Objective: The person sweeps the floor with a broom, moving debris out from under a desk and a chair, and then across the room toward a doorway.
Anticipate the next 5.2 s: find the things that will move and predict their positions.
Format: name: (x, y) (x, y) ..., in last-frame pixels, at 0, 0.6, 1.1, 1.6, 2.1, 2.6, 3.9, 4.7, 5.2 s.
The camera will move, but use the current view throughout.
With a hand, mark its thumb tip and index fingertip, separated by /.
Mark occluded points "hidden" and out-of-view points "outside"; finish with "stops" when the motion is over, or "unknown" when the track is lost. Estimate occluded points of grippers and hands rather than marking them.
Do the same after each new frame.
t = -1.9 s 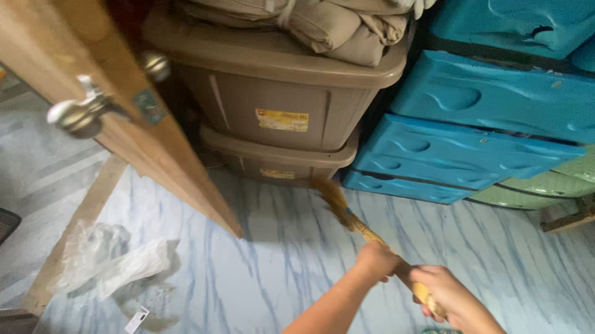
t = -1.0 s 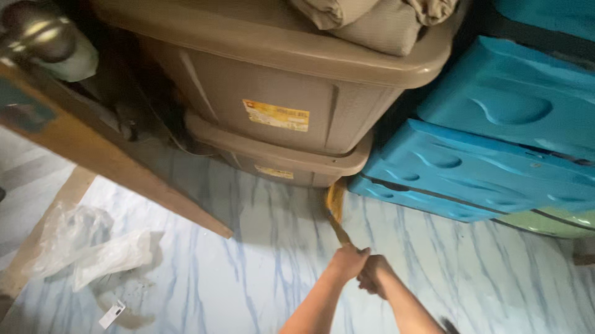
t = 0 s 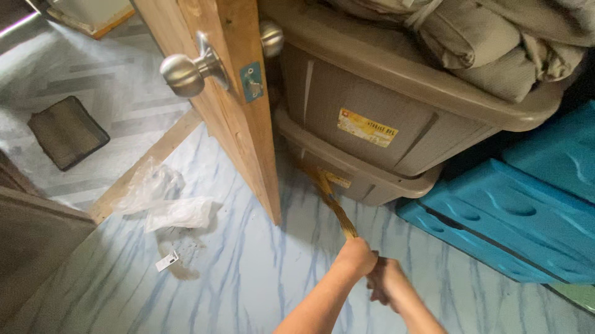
yellow straw broom: (340, 215) (301, 236) (340, 214) (313, 235) (333, 228) (284, 232) (321, 222) (330, 233) (282, 226)
wooden door with metal knob: (223, 88) (223, 88) (223, 88) (226, 84) (229, 77) (178, 88) (179, 90) (244, 78) (260, 79)
left hand: (372, 251)/(361, 253) (328, 253)/(321, 253) (316, 201)/(285, 197) (304, 137)/(240, 135) (288, 135)/(224, 111) (227, 168)/(167, 138) (216, 173)/(165, 147) (296, 146)/(244, 126) (258, 211)/(248, 209)
right hand: (367, 259)/(366, 274) (337, 269)/(336, 280) (350, 235)/(349, 244) (329, 241)/(328, 248) (339, 254)/(339, 259) (320, 252)/(321, 258) (338, 259)/(342, 266) (345, 261)/(346, 266) (271, 240)/(270, 245)

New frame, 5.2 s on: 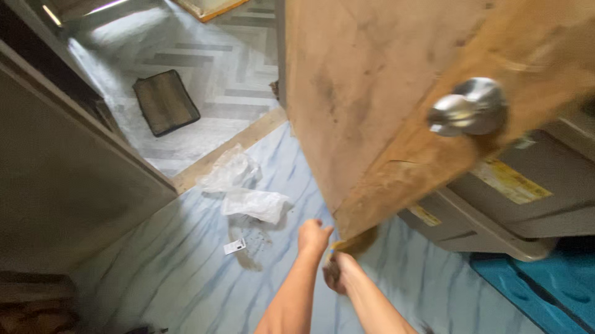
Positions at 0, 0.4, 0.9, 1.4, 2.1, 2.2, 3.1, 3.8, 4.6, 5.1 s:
yellow straw broom: (346, 245) (255, 203) (303, 199) (262, 196) (182, 181) (156, 206) (238, 259) (201, 197) (159, 273) (141, 220)
white plastic bag: (256, 204) (219, 195) (193, 177) (193, 177) (193, 177) (193, 177) (193, 177) (217, 163) (217, 144) (217, 144)
small white tag: (234, 246) (234, 246) (234, 246) (234, 246) (234, 246) (234, 246) (234, 246) (220, 172) (217, 161) (217, 161)
small brown scrap: hidden hidden (214, 216) (214, 216) (214, 216) (214, 216) (214, 216) (233, 185) (234, 169) (234, 169)
left hand: (331, 226)/(320, 221) (281, 212)/(283, 218) (305, 225)/(309, 235) (291, 217)/(289, 226) (285, 227)/(266, 220) (281, 234)/(252, 236) (262, 234)/(271, 236) (249, 198)/(255, 203) (201, 257)/(206, 265) (162, 234)/(169, 238)
right hand: (331, 256)/(330, 261) (283, 214)/(281, 220) (302, 237)/(296, 244) (288, 224)/(283, 229) (269, 237)/(256, 231) (262, 248)/(246, 242) (265, 243)/(271, 250) (252, 209)/(252, 216) (201, 264)/(203, 273) (178, 240)/(173, 250)

